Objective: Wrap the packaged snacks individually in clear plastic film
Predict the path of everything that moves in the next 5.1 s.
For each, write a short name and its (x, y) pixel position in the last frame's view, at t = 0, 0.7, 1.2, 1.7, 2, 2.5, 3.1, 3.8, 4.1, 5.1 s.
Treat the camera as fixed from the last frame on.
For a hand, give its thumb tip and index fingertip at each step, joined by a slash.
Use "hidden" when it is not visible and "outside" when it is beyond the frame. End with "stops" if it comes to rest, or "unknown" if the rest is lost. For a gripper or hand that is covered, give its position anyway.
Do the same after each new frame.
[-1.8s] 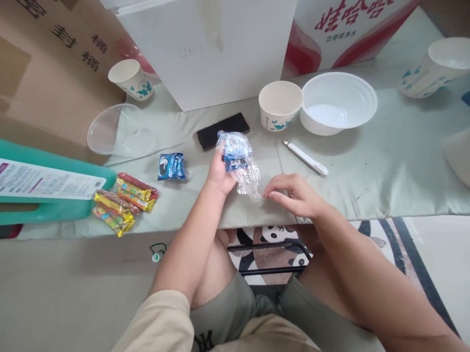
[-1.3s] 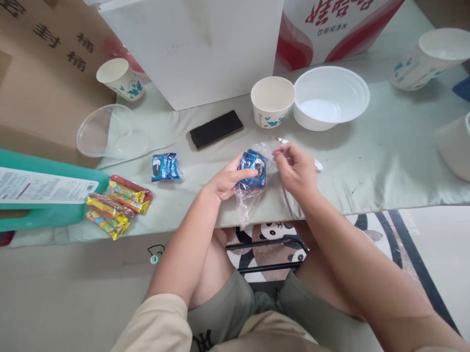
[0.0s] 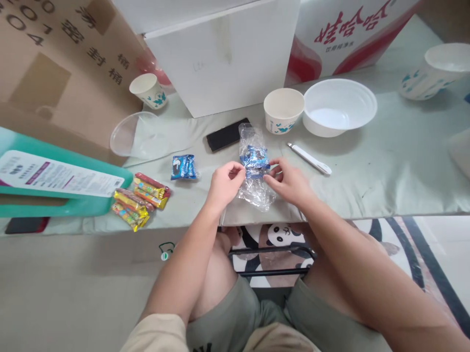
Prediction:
blue snack packets: (254, 161) (254, 158) (257, 165) (252, 161) (262, 159) (329, 127) (333, 113) stops
clear plastic film: (255, 176) (255, 162) (257, 170) (241, 165) (239, 152) (242, 151) (254, 169) (258, 174) (262, 172) (273, 177)
left hand: (245, 171)/(246, 174) (272, 177)/(263, 185) (254, 181)/(243, 175) (234, 165)/(228, 173) (231, 158)/(232, 170) (216, 148)/(213, 166) (228, 154)/(222, 170) (224, 151)/(225, 149) (228, 149)/(226, 146) (224, 164)/(221, 162)
right hand: (265, 177)/(266, 168) (267, 175)/(268, 174) (249, 203)/(253, 204) (253, 171)/(256, 148) (255, 171)/(257, 145) (326, 116)/(327, 117) (280, 149)/(290, 136) (290, 153)/(293, 156) (304, 155)/(305, 152) (316, 156)/(324, 154)

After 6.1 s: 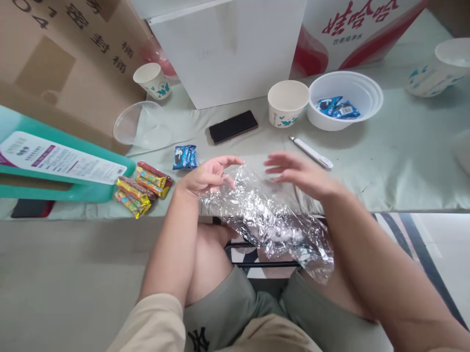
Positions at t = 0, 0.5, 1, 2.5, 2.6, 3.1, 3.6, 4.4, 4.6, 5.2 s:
clear plastic film: (268, 217) (264, 153) (266, 151) (263, 157) (266, 150) (262, 151) (267, 156) (245, 142) (238, 142) (294, 93)
left hand: (228, 185)/(241, 165) (241, 157)/(251, 154) (262, 162)/(263, 153) (243, 144)/(244, 134) (249, 149)/(250, 143) (253, 154)/(252, 147) (246, 145)/(244, 153) (245, 139)/(239, 139) (239, 137)/(228, 136) (285, 94)/(292, 91)
right hand: (279, 176)/(273, 167) (260, 164)/(269, 163) (272, 153)/(272, 154) (277, 151)/(282, 149) (279, 149)/(285, 145) (278, 151)/(275, 146) (290, 141)/(289, 149) (275, 153)/(276, 151) (265, 159)/(262, 158) (259, 160)/(250, 161)

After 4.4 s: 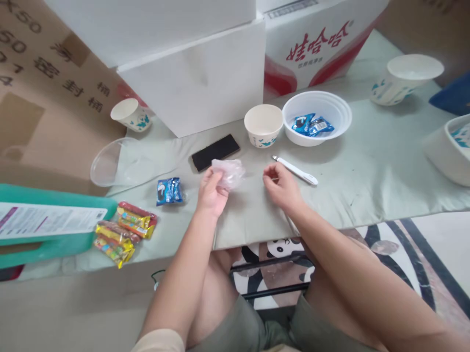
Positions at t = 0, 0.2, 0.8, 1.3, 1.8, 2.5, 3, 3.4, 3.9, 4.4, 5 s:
clear plastic film: (228, 173) (221, 173) (270, 118) hidden hidden hidden hidden hidden hidden hidden hidden
blue snack packets: (170, 191) (170, 191) hidden hidden (179, 185) (202, 176) (233, 174) (226, 175) (245, 190) (227, 172) (239, 186)
clear plastic film: (172, 192) (172, 192) hidden hidden (179, 186) (201, 175) (232, 177) (228, 178) (246, 194) (238, 180) (246, 190)
white utility knife: (295, 170) (295, 170) (295, 170) (295, 170) (295, 170) (286, 171) (245, 181) (279, 173) (292, 177) stops
left hand: (227, 171)/(222, 169) (221, 169)/(211, 168) (262, 120)/(269, 116) (214, 111)/(218, 114) (189, 189)/(179, 179) (185, 172)/(202, 172) (234, 176)/(226, 163) (228, 177)/(217, 165) (245, 183)/(248, 174) (213, 164)/(219, 165) (240, 190)/(236, 185)
right hand: (260, 179)/(261, 176) (251, 185)/(249, 184) (245, 188)/(236, 189) (247, 190)/(239, 192) (232, 205)/(230, 208) (283, 175)/(287, 176) (246, 186)/(249, 192) (278, 175)/(279, 174) (259, 187)/(253, 184) (268, 186)/(264, 188) (265, 196)/(257, 196)

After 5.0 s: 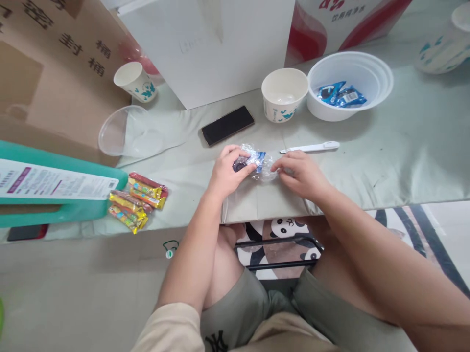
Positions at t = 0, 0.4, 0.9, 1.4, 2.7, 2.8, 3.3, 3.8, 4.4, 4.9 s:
blue snack packets: (251, 161) (249, 162) (250, 165) (252, 167) (244, 160) (246, 159) (266, 153) (372, 85) (367, 84) (367, 84)
clear plastic film: (259, 164) (251, 163) (258, 164) (264, 165) (242, 152) (241, 151) (235, 156) (246, 148) (248, 186) (256, 147)
left hand: (253, 165)/(249, 160) (205, 157)/(200, 159) (220, 149)/(212, 147) (202, 159)/(194, 149) (218, 168)/(215, 171) (217, 167)/(214, 171) (194, 157)/(198, 171) (215, 147)/(209, 161) (218, 154)/(213, 167) (228, 150)/(230, 140)
right hand: (280, 171)/(270, 172) (296, 162)/(290, 164) (303, 137)/(307, 144) (332, 136)/(336, 131) (240, 165)/(244, 151) (240, 163)/(245, 149) (258, 155)/(264, 138) (357, 87)/(396, 49) (271, 165)/(273, 131) (291, 134)/(294, 141)

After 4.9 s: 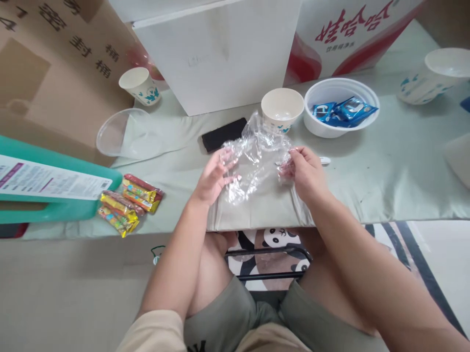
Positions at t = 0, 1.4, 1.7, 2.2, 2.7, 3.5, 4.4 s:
clear plastic film: (253, 158) (243, 170) (251, 176) (258, 173) (258, 174) (259, 163) (271, 174)
left hand: (227, 160)/(229, 150) (203, 153)/(207, 157) (197, 147)/(198, 155) (227, 167)/(223, 165) (217, 166)/(223, 155) (218, 162)/(216, 162) (215, 174)/(216, 172)
right hand: (286, 148)/(289, 155) (282, 152)/(283, 155) (302, 142)/(304, 147) (297, 144)/(297, 150) (305, 153)/(304, 149) (293, 162)/(293, 164) (323, 154)/(336, 166)

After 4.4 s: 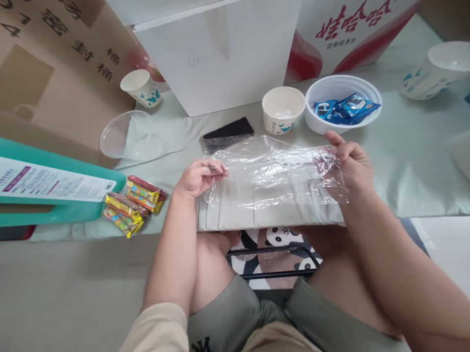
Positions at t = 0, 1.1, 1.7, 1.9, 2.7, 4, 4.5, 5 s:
clear plastic film: (273, 173) (250, 169) (265, 169) (252, 172) (238, 179) (255, 165) (251, 160) (262, 197)
left hand: (217, 174)/(218, 171) (224, 174)/(228, 170) (220, 167)/(219, 165) (212, 160)/(208, 160) (203, 158)/(202, 175) (256, 178)/(253, 175) (246, 173)/(243, 166) (242, 172)/(246, 184)
right hand: (325, 151)/(339, 163) (285, 163)/(279, 157) (321, 156)/(313, 157) (307, 182)/(300, 189) (259, 172)/(251, 153) (266, 155)/(266, 164) (274, 166)/(272, 176) (286, 162)/(270, 173)

